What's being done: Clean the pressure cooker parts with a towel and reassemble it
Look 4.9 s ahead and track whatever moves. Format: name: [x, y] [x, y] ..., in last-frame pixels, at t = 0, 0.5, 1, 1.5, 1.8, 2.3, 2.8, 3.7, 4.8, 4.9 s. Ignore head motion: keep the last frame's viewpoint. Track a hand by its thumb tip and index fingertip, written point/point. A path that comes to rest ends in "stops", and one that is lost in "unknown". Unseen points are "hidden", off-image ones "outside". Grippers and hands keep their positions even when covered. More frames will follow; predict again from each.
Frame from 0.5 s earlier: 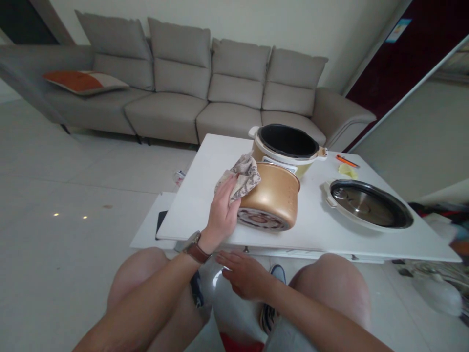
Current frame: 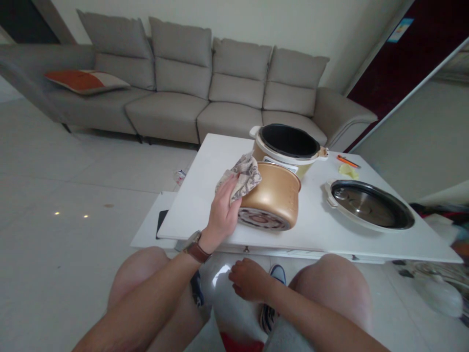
patterned beige towel: [242, 178] [241, 177] [245, 177] [239, 178] [229, 185] [247, 176] [226, 183] [246, 177] [237, 177] [239, 177]
left hand: [238, 197]/[241, 176] [238, 197]/[240, 176] [241, 198]/[244, 176] [235, 193]/[237, 179] [224, 185]/[231, 183] [241, 197]/[246, 176] [224, 185]/[230, 189] [241, 196]/[243, 177] [233, 191]/[235, 177] [235, 192]/[237, 175]

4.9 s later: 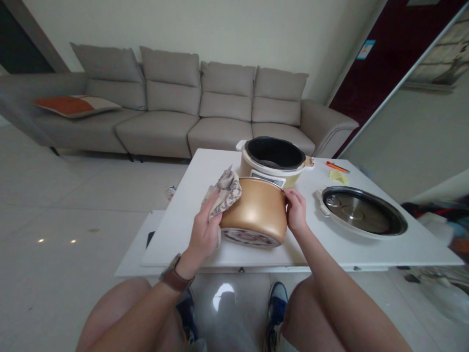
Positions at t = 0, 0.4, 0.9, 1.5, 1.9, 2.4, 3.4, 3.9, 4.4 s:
patterned beige towel: [224, 195] [223, 197] [208, 196] [212, 200] [213, 201] [219, 198] [212, 201] stops
left hand: [220, 212]/[222, 193] [220, 208]/[224, 193] [200, 199]/[209, 194] [209, 201]/[216, 198] [208, 203]/[216, 201] [215, 205]/[221, 199] [209, 202]/[216, 197] stops

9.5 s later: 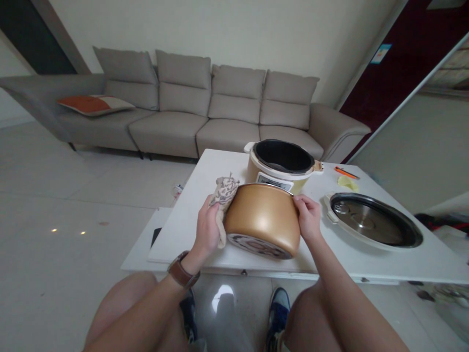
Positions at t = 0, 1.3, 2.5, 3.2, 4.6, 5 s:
patterned beige towel: [223, 200] [233, 197] [224, 205] [227, 197] [226, 201] [220, 212]
left hand: [219, 203]/[226, 197] [227, 212]/[231, 201] [218, 204]/[224, 201] [220, 205]/[228, 201] [221, 206]/[228, 201] [216, 206]/[221, 204]

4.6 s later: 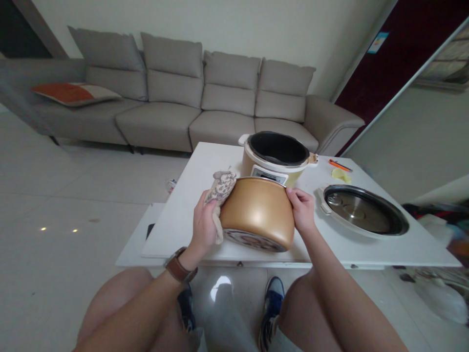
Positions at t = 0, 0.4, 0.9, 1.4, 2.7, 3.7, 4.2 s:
patterned beige towel: [220, 195] [214, 205] [223, 192] [214, 206] [214, 201] [213, 204] [218, 194]

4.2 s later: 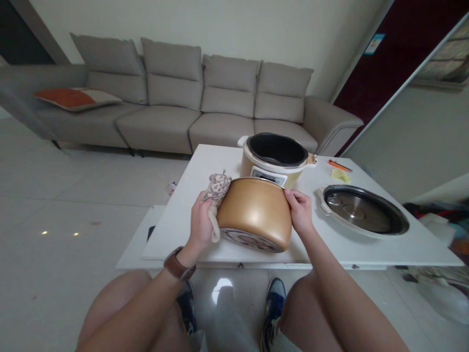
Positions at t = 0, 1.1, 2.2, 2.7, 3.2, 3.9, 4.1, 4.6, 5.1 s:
patterned beige towel: [217, 196] [220, 194] [219, 201] [217, 198] [219, 196] [226, 195] [231, 197] [215, 202] [217, 198]
left hand: [211, 199]/[217, 196] [216, 202]/[221, 196] [214, 201]/[220, 198] [210, 201]/[215, 196] [214, 201]/[221, 196] [221, 211]/[228, 197] [227, 220]/[235, 199] [210, 201]/[216, 199] [212, 203]/[219, 199]

